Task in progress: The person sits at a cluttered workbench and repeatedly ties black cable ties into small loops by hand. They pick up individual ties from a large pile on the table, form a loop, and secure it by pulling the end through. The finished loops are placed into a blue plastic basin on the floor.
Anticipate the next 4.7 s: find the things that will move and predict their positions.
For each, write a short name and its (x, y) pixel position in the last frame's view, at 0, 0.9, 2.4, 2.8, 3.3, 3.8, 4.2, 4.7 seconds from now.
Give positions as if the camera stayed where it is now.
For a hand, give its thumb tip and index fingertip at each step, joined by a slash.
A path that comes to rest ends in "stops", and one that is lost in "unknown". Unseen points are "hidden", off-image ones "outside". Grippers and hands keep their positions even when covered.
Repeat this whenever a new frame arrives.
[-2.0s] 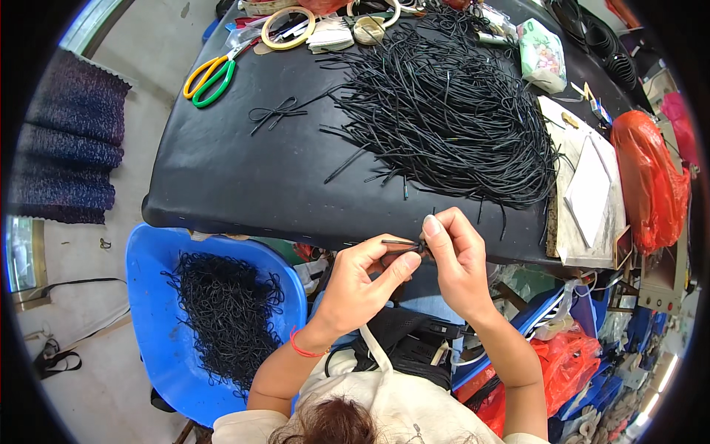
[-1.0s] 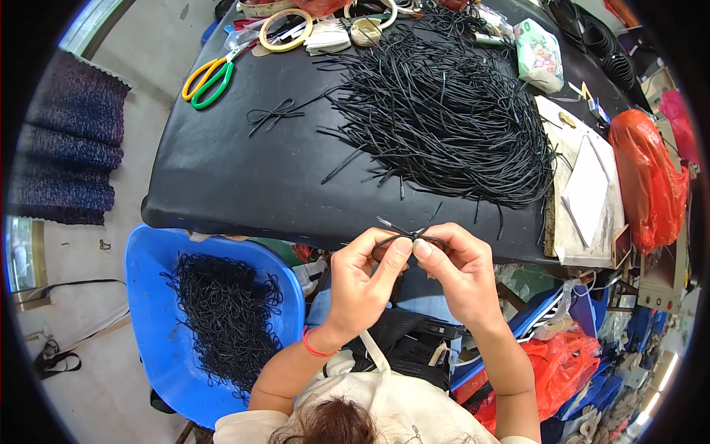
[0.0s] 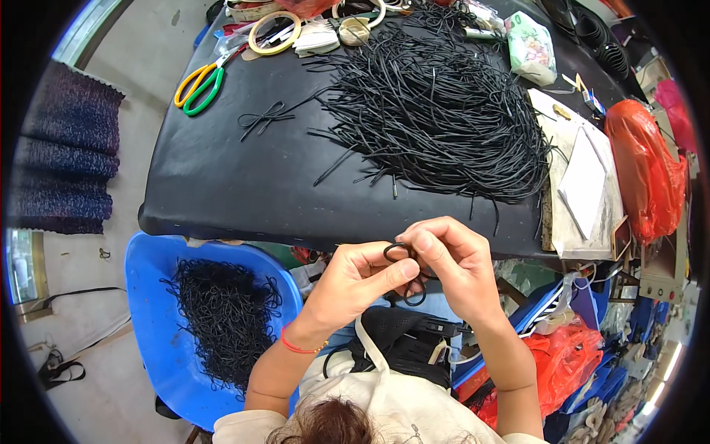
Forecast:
black cord tie: (408, 270) (403, 236) (252, 166) stops
black cord tie: hidden hidden (381, 211) (367, 218) (403, 249) (384, 229) (394, 227) (397, 252)
left hand: (409, 262)/(422, 264) (397, 246)/(403, 238) (377, 224)/(389, 216) (357, 215)/(373, 211) (388, 254)/(397, 246) (374, 236)/(381, 219) (383, 242)/(374, 220) (403, 267)/(397, 249)
right hand: (423, 233)/(408, 241) (421, 239)/(414, 241) (400, 226)/(391, 210) (406, 232)/(402, 217) (425, 237)/(415, 222) (394, 267)/(380, 253) (387, 240)/(402, 238) (400, 225)/(403, 227)

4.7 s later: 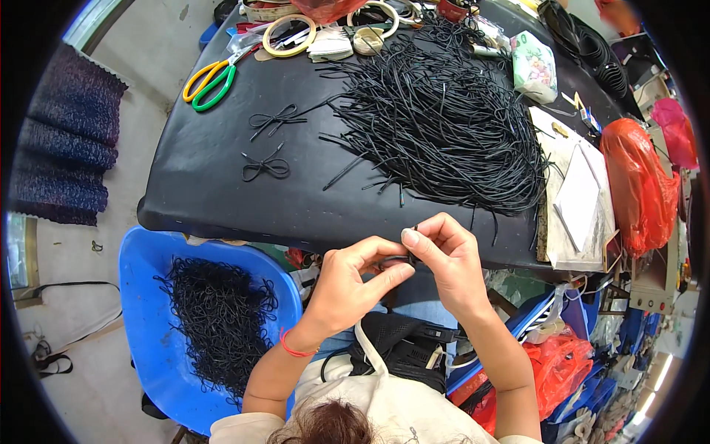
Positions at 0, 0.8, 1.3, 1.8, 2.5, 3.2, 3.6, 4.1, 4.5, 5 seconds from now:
black cord tie: (404, 258) (408, 260) (416, 259) (416, 245) (410, 246) (406, 257) (405, 252) (400, 245) stops
left hand: (409, 272)/(404, 255) (408, 270)/(410, 264) (406, 275)/(415, 266) (405, 254)/(410, 248) (404, 252)/(409, 254) (394, 257)/(402, 250) (396, 245)/(397, 246) (343, 217)/(390, 238) (387, 248)/(394, 240) (392, 247)/(395, 246)
right hand: (409, 231)/(411, 234) (419, 237)/(422, 251) (425, 237)/(429, 258) (427, 239)/(420, 247) (421, 259)/(414, 252) (422, 248)/(412, 254) (413, 253)/(412, 260) (450, 222)/(409, 242) (409, 251)/(405, 245) (405, 258)/(400, 249)

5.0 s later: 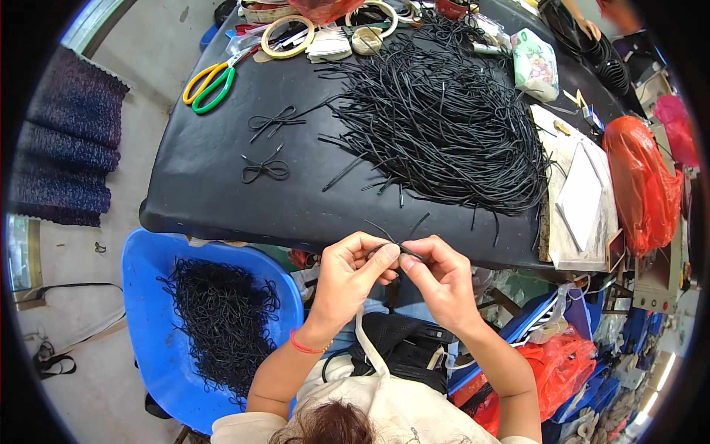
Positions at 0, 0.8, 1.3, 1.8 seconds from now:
black cord tie: (399, 245) (291, 163) stops
black cord tie: hidden hidden (411, 193) (380, 198)
left hand: (392, 248)/(394, 247) (395, 193)/(404, 162) (391, 207)/(401, 190) (380, 216)/(394, 215)
right hand: (404, 259)/(400, 250) (448, 194)/(448, 185) (427, 212)/(427, 187) (416, 218)/(412, 200)

